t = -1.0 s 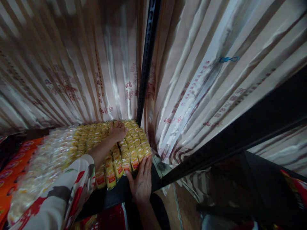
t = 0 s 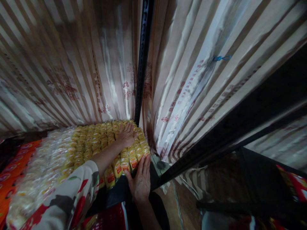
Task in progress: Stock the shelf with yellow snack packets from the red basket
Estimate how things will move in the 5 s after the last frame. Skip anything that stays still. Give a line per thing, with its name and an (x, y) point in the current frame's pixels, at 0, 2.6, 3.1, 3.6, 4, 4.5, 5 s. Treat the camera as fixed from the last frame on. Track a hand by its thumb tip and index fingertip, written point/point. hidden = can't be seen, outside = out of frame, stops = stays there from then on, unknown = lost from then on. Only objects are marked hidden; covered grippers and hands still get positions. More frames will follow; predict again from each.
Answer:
yellow snack packet with red label: (109, 177) (109, 177) (109, 177) (109, 177) (109, 177) (109, 177) (102, 181)
right hand: (126, 170)/(144, 156) (129, 169)/(145, 156) (131, 185)/(140, 169) outside outside outside (127, 167)/(142, 155)

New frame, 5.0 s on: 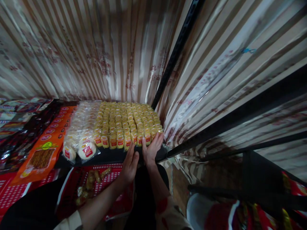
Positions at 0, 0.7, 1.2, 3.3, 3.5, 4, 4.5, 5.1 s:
left hand: (137, 153)/(135, 145) (142, 144)/(135, 137) (142, 144)/(134, 138) (140, 124)/(138, 122) (140, 125)/(139, 127) (132, 126)/(131, 127) (135, 128)/(136, 128) (131, 121)/(131, 124)

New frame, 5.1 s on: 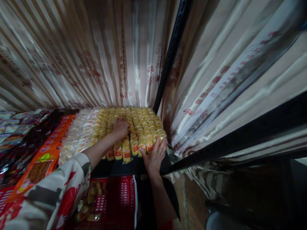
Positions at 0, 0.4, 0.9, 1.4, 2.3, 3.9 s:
left hand: (128, 128)/(129, 131) (130, 127)/(130, 127) (130, 125)/(128, 127) (128, 122)/(129, 124) (128, 121)/(128, 119) unknown

